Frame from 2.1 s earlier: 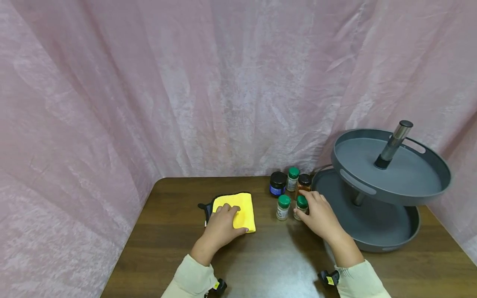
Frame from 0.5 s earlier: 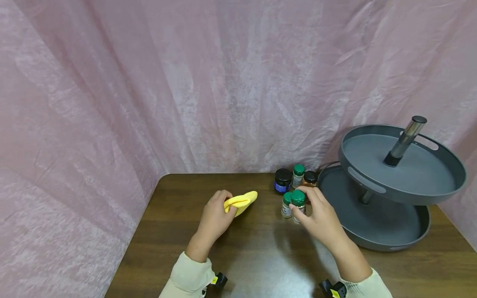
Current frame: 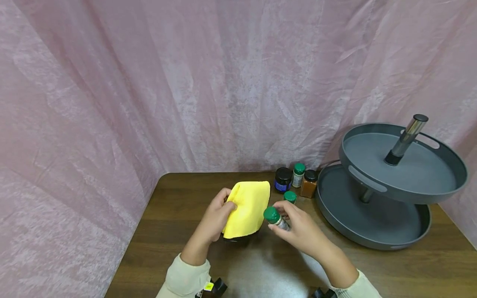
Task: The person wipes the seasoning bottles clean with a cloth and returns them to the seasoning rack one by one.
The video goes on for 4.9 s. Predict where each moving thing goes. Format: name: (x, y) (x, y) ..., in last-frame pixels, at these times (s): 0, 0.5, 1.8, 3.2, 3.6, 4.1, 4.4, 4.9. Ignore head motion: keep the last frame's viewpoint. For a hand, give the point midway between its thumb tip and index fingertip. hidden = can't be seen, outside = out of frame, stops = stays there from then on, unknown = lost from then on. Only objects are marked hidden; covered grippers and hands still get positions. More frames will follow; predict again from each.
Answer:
yellow cleaning cloth: (247, 209) (252, 213) (257, 216) (260, 218) (258, 217) (262, 218) (260, 218) (253, 212)
left hand: (235, 202) (250, 203) (260, 210) (264, 211) (261, 205) (265, 206) (264, 205) (254, 201)

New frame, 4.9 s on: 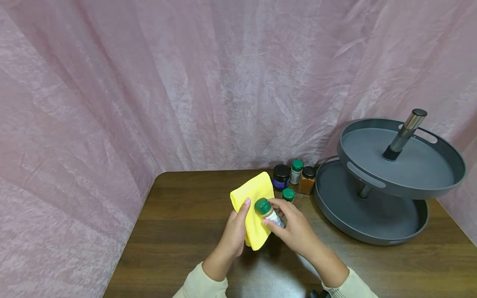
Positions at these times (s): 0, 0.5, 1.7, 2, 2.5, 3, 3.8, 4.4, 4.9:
green-capped seasoning bottle: (269, 214) (269, 214) (266, 213) (272, 206) (268, 208) (267, 210) (262, 212) (273, 201) (266, 208)
left hand: (252, 199) (259, 205) (261, 206) (265, 210) (261, 206) (262, 206) (257, 205) (263, 208) (259, 205)
right hand: (262, 211) (266, 206) (264, 204) (272, 197) (268, 201) (264, 204) (261, 209) (271, 200) (262, 207)

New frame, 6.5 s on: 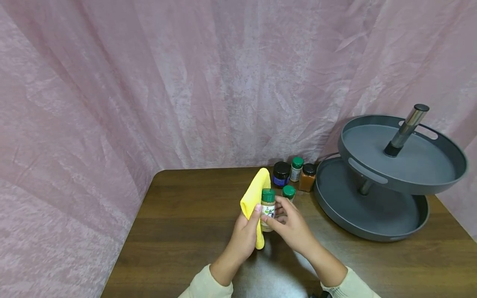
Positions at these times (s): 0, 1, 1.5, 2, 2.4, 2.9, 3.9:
yellow cleaning cloth: (255, 203) (253, 203) (258, 206) (253, 204) (256, 205) (260, 213) (258, 212)
green-capped seasoning bottle: (268, 209) (265, 213) (273, 203) (264, 209) (270, 208) (277, 199) (282, 199)
left hand: (260, 203) (257, 200) (262, 203) (257, 201) (260, 202) (263, 209) (252, 198)
right hand: (263, 207) (258, 210) (272, 198) (262, 205) (265, 205) (274, 196) (274, 197)

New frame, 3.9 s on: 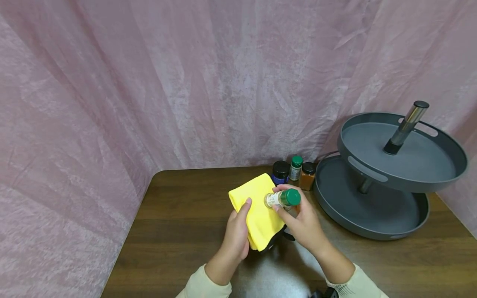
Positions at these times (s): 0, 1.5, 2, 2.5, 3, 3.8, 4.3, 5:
yellow cleaning cloth: (258, 212) (259, 213) (257, 214) (256, 212) (260, 218) (255, 211) (248, 203) (229, 194)
green-capped seasoning bottle: (282, 199) (283, 196) (275, 204) (278, 204) (274, 207) (281, 201) (303, 183) (332, 175)
left hand: (251, 198) (252, 198) (252, 199) (252, 198) (255, 201) (249, 197) (238, 190) (218, 182)
right hand: (273, 197) (276, 194) (268, 202) (268, 202) (265, 206) (272, 200) (296, 185) (326, 175)

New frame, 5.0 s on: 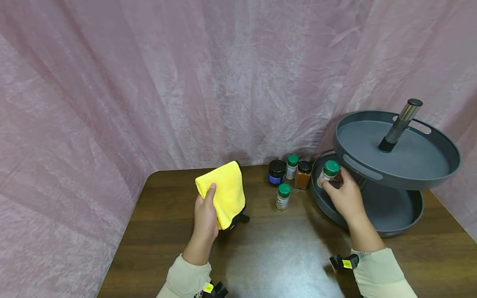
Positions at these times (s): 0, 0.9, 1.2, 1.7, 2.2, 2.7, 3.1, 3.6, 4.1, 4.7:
yellow cleaning cloth: (224, 195) (226, 198) (227, 198) (228, 198) (227, 197) (225, 197) (226, 196) (227, 197) (228, 198) (238, 200)
green-capped seasoning bottle: (328, 174) (331, 184) (331, 185) (329, 183) (327, 178) stops
green-capped seasoning bottle: (282, 197) (282, 197) (282, 197) (282, 197) (282, 197) (282, 197) (282, 197) (282, 197) (282, 198) (272, 201)
left hand: (214, 182) (217, 184) (218, 184) (218, 185) (217, 184) (215, 183) (216, 183) (217, 184) (218, 184) (228, 186)
right hand: (322, 174) (325, 184) (325, 185) (325, 184) (323, 182) (326, 179) (305, 179) (282, 193) (280, 197) (269, 200)

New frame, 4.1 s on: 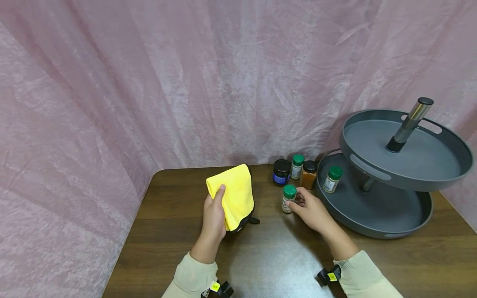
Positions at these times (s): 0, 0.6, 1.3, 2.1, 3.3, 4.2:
yellow cleaning cloth: (233, 197) (243, 200) (252, 205) (257, 207) stops
green-capped seasoning bottle: (288, 199) (279, 201) (274, 208) (277, 206) (275, 214) (278, 207)
left hand: (223, 183) (233, 186) (249, 194) (259, 202) (258, 201) (262, 203)
right hand: (285, 197) (274, 200) (266, 209) (269, 208) (266, 214) (272, 209)

